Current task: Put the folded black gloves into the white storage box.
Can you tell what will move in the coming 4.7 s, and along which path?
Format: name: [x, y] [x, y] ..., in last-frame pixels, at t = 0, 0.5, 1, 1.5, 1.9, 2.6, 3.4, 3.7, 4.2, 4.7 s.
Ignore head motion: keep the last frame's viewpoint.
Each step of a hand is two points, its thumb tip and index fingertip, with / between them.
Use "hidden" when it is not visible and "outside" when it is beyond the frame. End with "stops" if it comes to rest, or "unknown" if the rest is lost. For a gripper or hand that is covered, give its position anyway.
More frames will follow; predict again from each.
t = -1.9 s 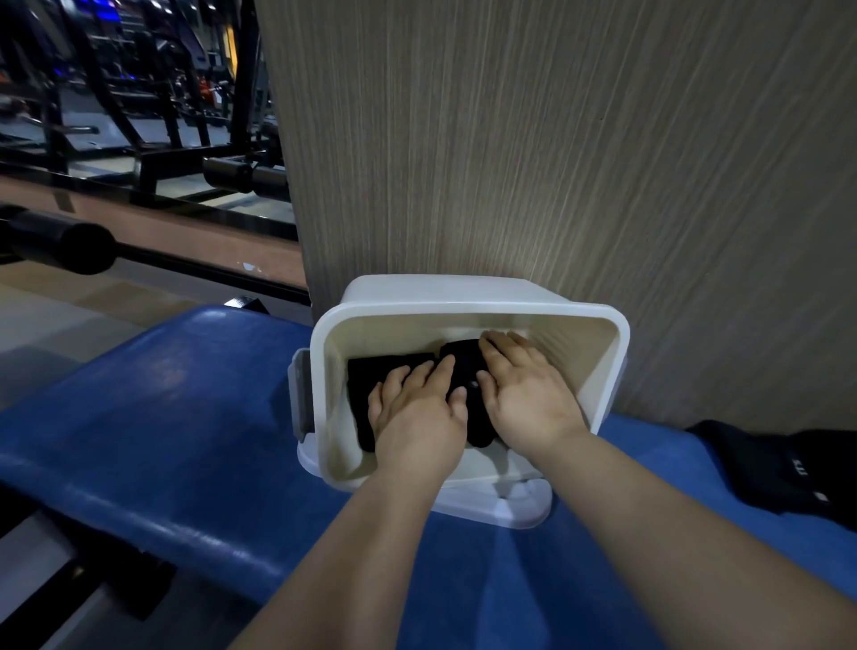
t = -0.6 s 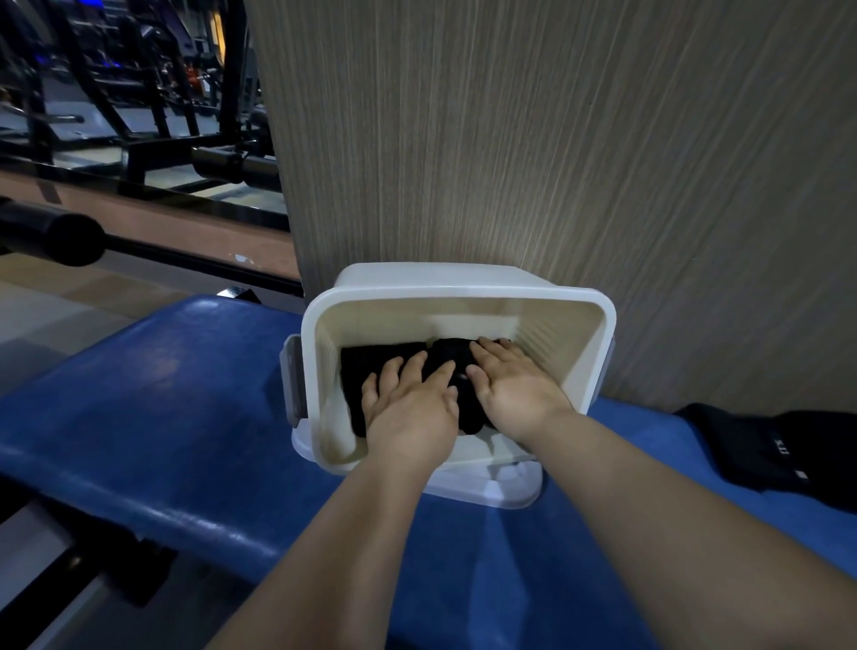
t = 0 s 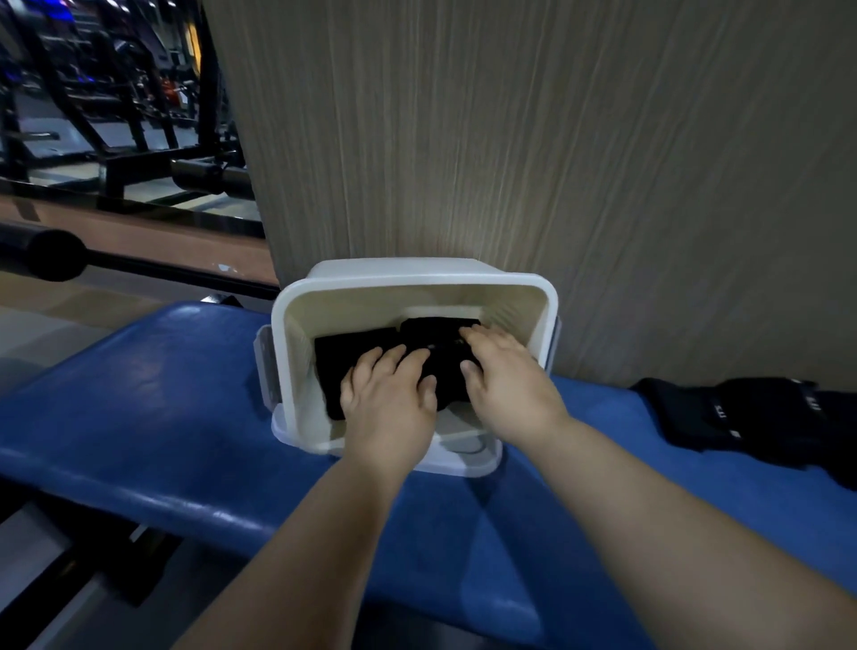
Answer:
folded black gloves: [696, 415] [696, 415] [696, 415] [695, 412] [671, 443] [544, 478] [423, 386] [387, 336] [356, 337] [364, 336]
left hand: [428, 369]/[423, 338] [560, 442]/[547, 418] [657, 434]/[635, 430] [685, 424]/[639, 421] [642, 424]/[633, 420] [516, 451]/[529, 439] [394, 346]/[389, 349] [372, 339]/[368, 328] [349, 346]/[322, 316] [361, 349]/[321, 307]
right hand: [463, 358]/[459, 322] [630, 450]/[616, 426] [713, 451]/[703, 428] [730, 452]/[704, 426] [719, 431]/[713, 419] [566, 442]/[553, 437] [441, 362]/[432, 361] [403, 311]/[406, 318] [376, 313]/[399, 325] [381, 323]/[411, 301]

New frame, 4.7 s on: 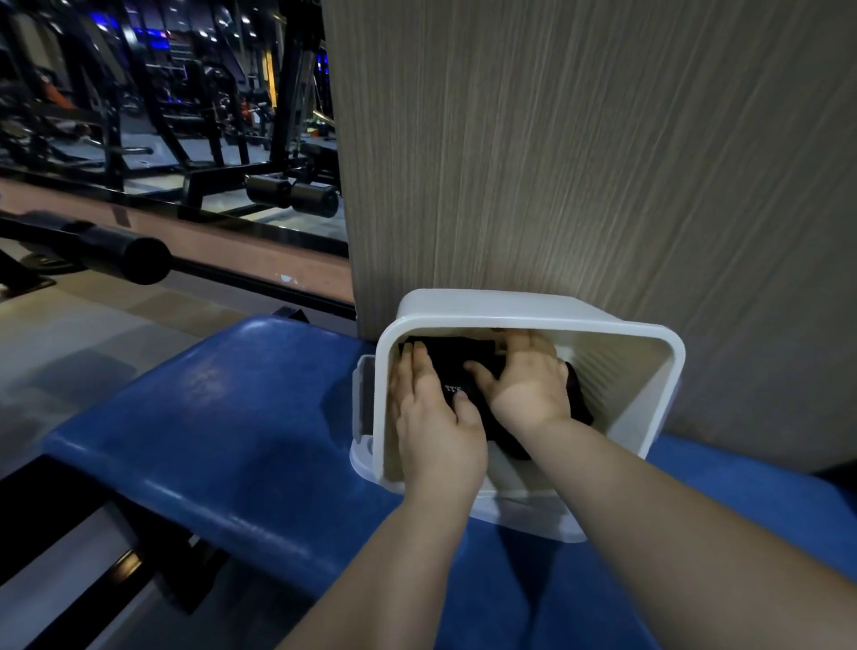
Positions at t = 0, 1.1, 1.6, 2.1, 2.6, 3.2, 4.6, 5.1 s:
folded black gloves: outside outside outside outside outside outside [681, 551] [581, 484]
left hand: [455, 388]/[415, 339] [451, 390]/[424, 363] [472, 402]/[445, 356] [616, 504]/[599, 477] [819, 572]/[785, 544] outside [676, 518]/[692, 513] [557, 441]/[559, 429]
right hand: [470, 358]/[499, 336] [467, 372]/[457, 351] [522, 383]/[513, 360] [677, 516]/[666, 493] outside outside [766, 543]/[703, 541] [644, 481]/[602, 476]

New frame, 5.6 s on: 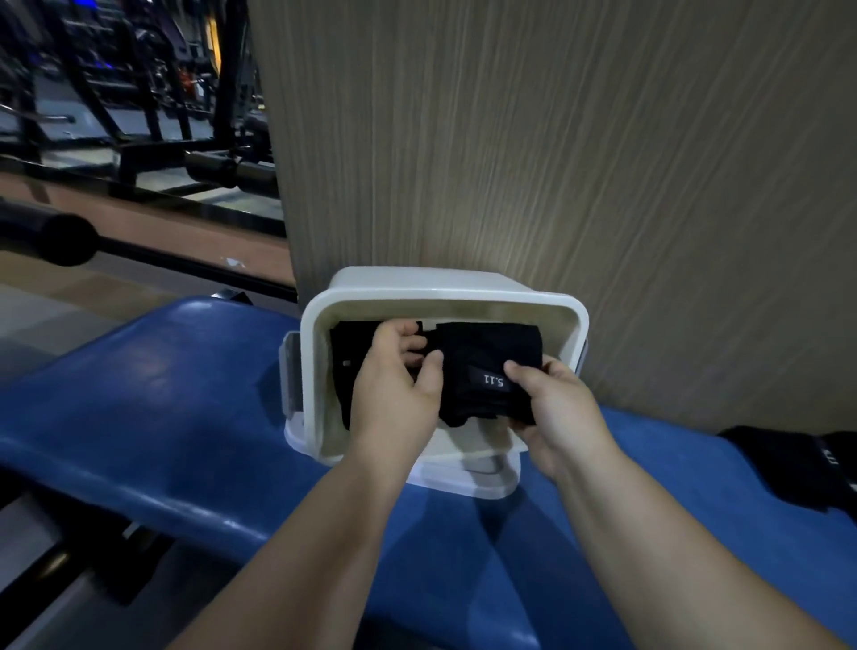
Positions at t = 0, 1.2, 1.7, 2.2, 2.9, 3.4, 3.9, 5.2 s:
folded black gloves: [487, 369] [458, 346] [448, 354] [468, 349] stops
folded black gloves: [786, 464] [786, 464] [786, 464] [786, 464] [786, 464] [786, 464] [786, 464] [744, 456]
left hand: [435, 348]/[422, 325] [409, 367]/[406, 331] [403, 365]/[404, 331] [404, 369]/[400, 337] [420, 371]/[406, 328] [499, 431]/[491, 396] [663, 495]/[652, 472] [760, 482]/[763, 491]
right hand: [505, 363]/[507, 353] [475, 328]/[485, 295] [436, 331]/[437, 308] [440, 357]/[438, 331] [449, 340]/[450, 312] [560, 453]/[549, 428] [719, 504]/[709, 476] [849, 528]/[802, 483]

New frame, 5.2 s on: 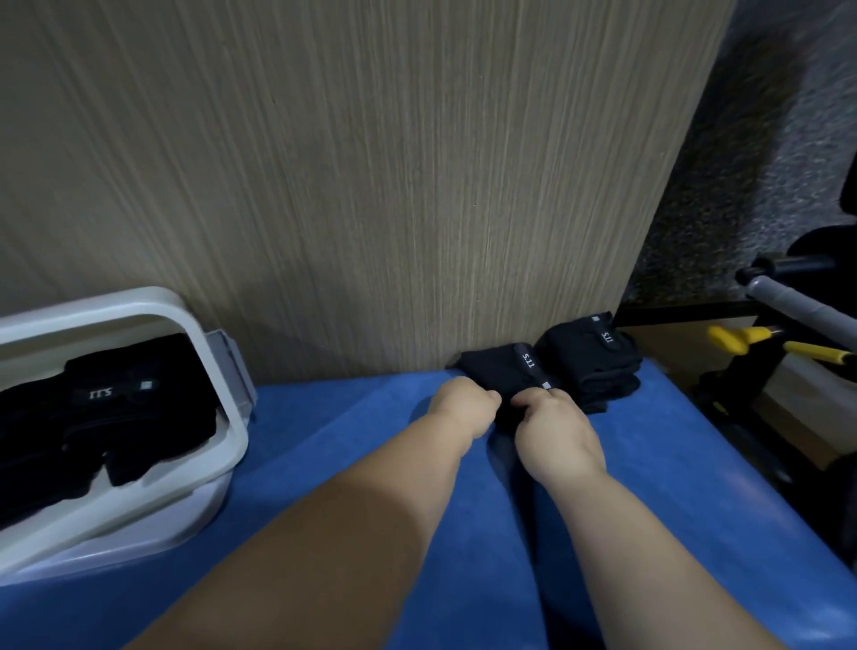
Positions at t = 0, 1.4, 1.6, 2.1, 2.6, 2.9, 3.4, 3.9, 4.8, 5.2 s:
folded black gloves: [505, 375] [242, 510] [195, 497] [128, 431] [55, 385] [25, 409] [14, 412] outside [2, 428] [2, 428]
left hand: [485, 403]/[485, 412] [137, 489]/[148, 481] [90, 482]/[74, 457] outside outside outside outside outside outside outside
right hand: [541, 420]/[514, 391] [192, 487]/[211, 472] [118, 482]/[145, 473] [55, 425]/[63, 409] outside/[3, 360] outside/[33, 378] outside/[40, 400] outside/[14, 373] outside outside

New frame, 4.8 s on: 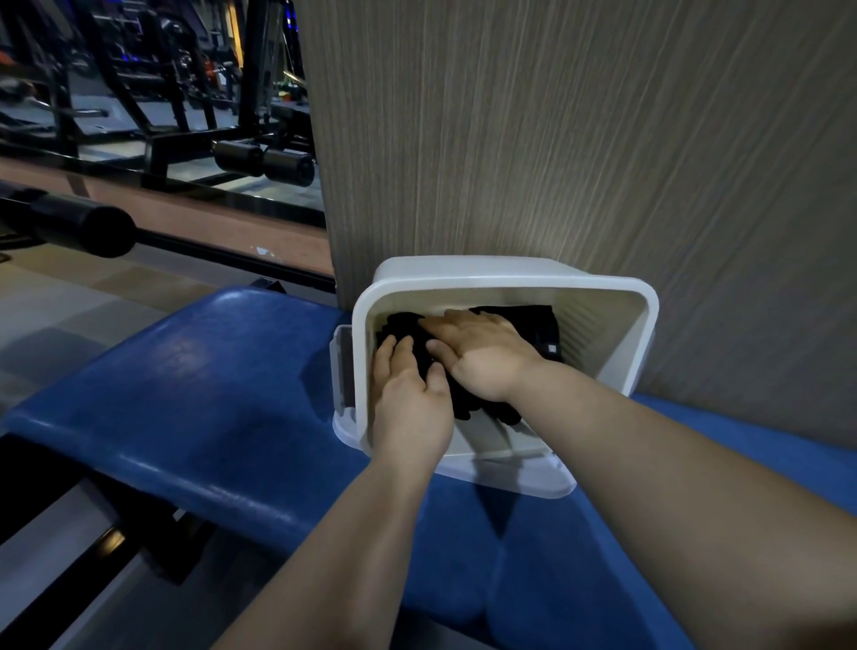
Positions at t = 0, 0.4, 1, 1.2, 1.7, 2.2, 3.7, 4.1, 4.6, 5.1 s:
folded black gloves: outside outside outside outside outside outside outside [766, 526] [628, 448] [553, 390]
left hand: [428, 358]/[403, 327] [431, 356]/[402, 328] [441, 361]/[399, 322] [458, 382]/[421, 335] [673, 483]/[642, 440] outside outside [780, 499]/[774, 499] [617, 409]/[606, 408] [537, 349]/[500, 342]
right hand: [429, 338]/[420, 316] [430, 339]/[419, 315] [504, 340]/[490, 302] [563, 377]/[543, 335] [807, 511]/[775, 462] outside outside outside/[807, 496] [674, 438]/[658, 423] [581, 374]/[575, 382]

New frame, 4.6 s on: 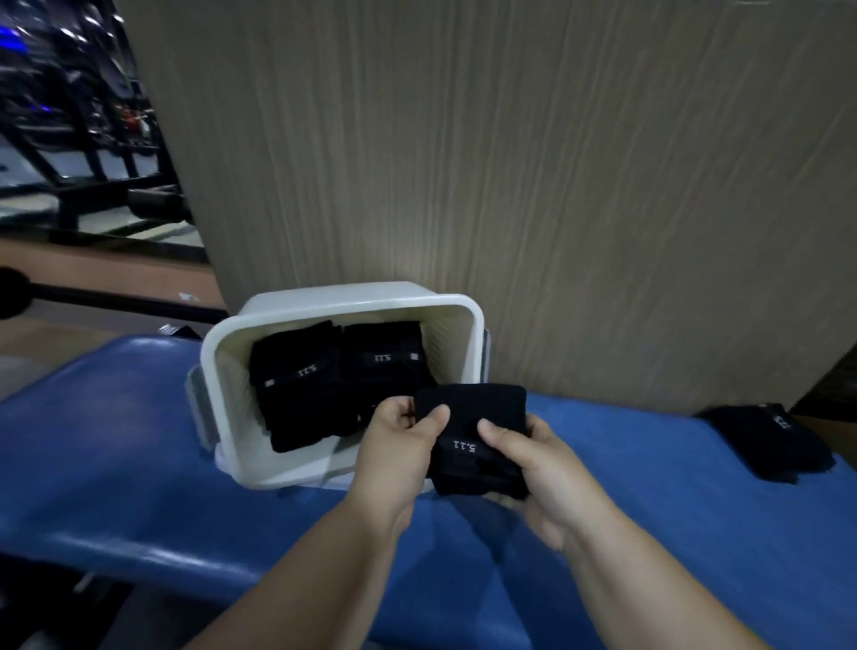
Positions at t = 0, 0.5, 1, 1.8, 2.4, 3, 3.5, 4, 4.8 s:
folded black gloves: [473, 437] [405, 396] [401, 347] [387, 352] stops
left hand: [445, 404]/[440, 404] [373, 361]/[349, 359] [326, 364]/[320, 333] [343, 372]/[345, 332] [348, 374]/[349, 334] [345, 374]/[347, 335] [344, 376]/[346, 338] [369, 370]/[360, 331] [678, 484]/[665, 469]
right hand: [478, 420]/[480, 411] [413, 378]/[410, 386] [412, 325]/[414, 334] [393, 317]/[408, 330] [391, 320]/[412, 321] [383, 333]/[381, 308] [381, 343]/[381, 322] [402, 350]/[398, 322] [768, 486]/[773, 463]

